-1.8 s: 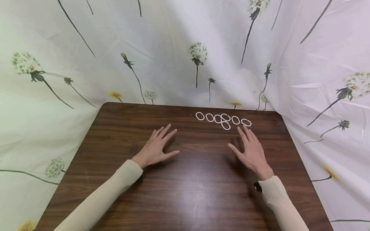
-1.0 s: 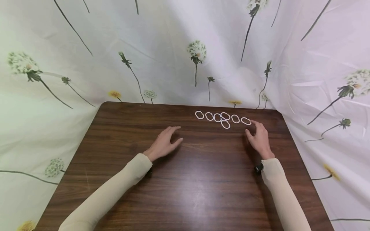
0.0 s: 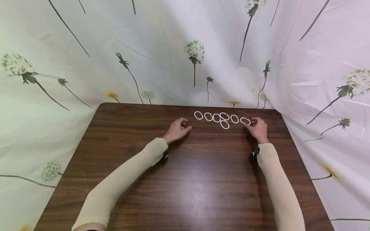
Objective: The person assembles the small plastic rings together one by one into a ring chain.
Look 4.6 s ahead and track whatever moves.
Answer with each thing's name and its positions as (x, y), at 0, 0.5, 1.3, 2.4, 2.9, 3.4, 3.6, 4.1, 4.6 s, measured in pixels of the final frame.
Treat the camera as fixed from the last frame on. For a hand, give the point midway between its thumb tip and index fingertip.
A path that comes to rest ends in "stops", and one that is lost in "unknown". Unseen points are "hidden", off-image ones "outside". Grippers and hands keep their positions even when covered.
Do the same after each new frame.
white plastic ring: (198, 116) (198, 116) (199, 115) (197, 116) (195, 117) (192, 118) (191, 118) (194, 125) (197, 130)
white plastic ring: (245, 121) (245, 121) (245, 121) (245, 124) (244, 127) (241, 130) (238, 130) (229, 129) (223, 131)
left hand: (182, 124) (186, 116) (192, 113) (192, 116) (187, 113) (183, 114) (183, 115) (187, 120) (189, 126)
right hand: (241, 121) (239, 119) (237, 120) (236, 123) (236, 123) (234, 126) (232, 126) (225, 126) (219, 127)

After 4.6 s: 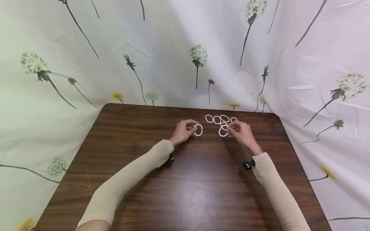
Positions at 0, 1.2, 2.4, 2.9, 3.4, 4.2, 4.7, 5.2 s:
white plastic ring: (198, 130) (204, 137) (208, 139) (208, 140) (208, 141) (208, 140) stops
white plastic ring: (223, 131) (212, 135) (211, 137) (211, 137) (211, 138) (211, 137) (209, 136) (214, 133)
left hand: (191, 126) (197, 133) (200, 136) (200, 137) (201, 137) (200, 137) (200, 137) (199, 134)
right hand: (220, 128) (209, 133) (207, 136) (207, 136) (207, 137) (206, 136) (206, 135) (211, 132)

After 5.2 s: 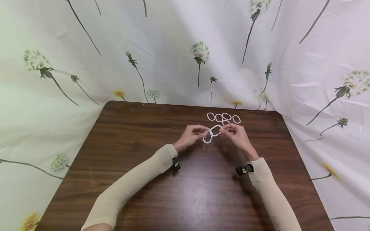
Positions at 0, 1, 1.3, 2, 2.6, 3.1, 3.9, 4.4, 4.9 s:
white plastic ring: (207, 137) (208, 145) (206, 147) (206, 147) (206, 148) (205, 150) stops
white plastic ring: (216, 131) (211, 137) (209, 138) (208, 139) (207, 140) stops
left hand: (201, 132) (201, 133) (201, 134) (199, 136) (197, 136) stops
right hand: (213, 130) (208, 133) (205, 134) (213, 130) (219, 125) (221, 123) (219, 122) (218, 124) (217, 127)

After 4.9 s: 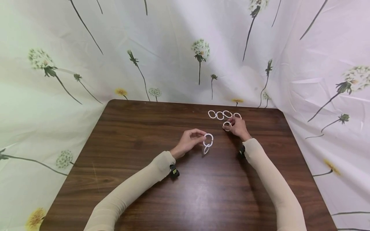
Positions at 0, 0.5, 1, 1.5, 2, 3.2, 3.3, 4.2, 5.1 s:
white plastic ring: (227, 126) (228, 130) (226, 129) (222, 131) (221, 130) (214, 130) (214, 130) (211, 131) (209, 132)
right hand: (218, 125) (220, 125) (221, 125) (217, 127) (217, 127) (212, 128) (211, 128) (207, 129) (204, 131)

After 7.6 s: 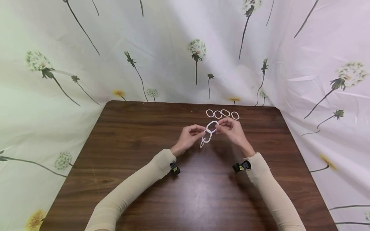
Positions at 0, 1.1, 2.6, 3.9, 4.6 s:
white plastic ring: (202, 143) (204, 143) (204, 145) (195, 142) (195, 142)
white plastic ring: (207, 136) (207, 137) (205, 141) (198, 137) (200, 137)
white plastic ring: (212, 126) (211, 128) (207, 132) (199, 131) (201, 132)
left hand: (199, 131) (197, 127) (198, 129) (190, 129) (191, 129)
right hand: (209, 125) (207, 126) (219, 117) (229, 115) (227, 113)

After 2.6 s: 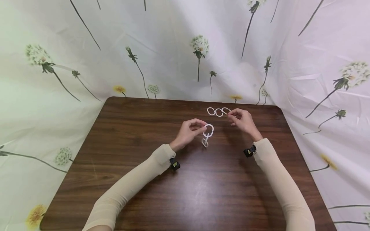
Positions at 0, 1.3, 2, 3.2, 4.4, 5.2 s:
white plastic ring: (205, 143) (196, 140) stops
white plastic ring: (206, 139) (199, 135) (201, 135) stops
white plastic ring: (208, 130) (200, 129) (202, 130) stops
white plastic ring: (236, 113) (236, 113) (236, 114) (233, 125) (218, 127) (208, 128)
left hand: (199, 127) (191, 126) (192, 127) stops
right hand: (221, 115) (230, 113) (228, 111) (227, 122) (214, 124) (204, 126)

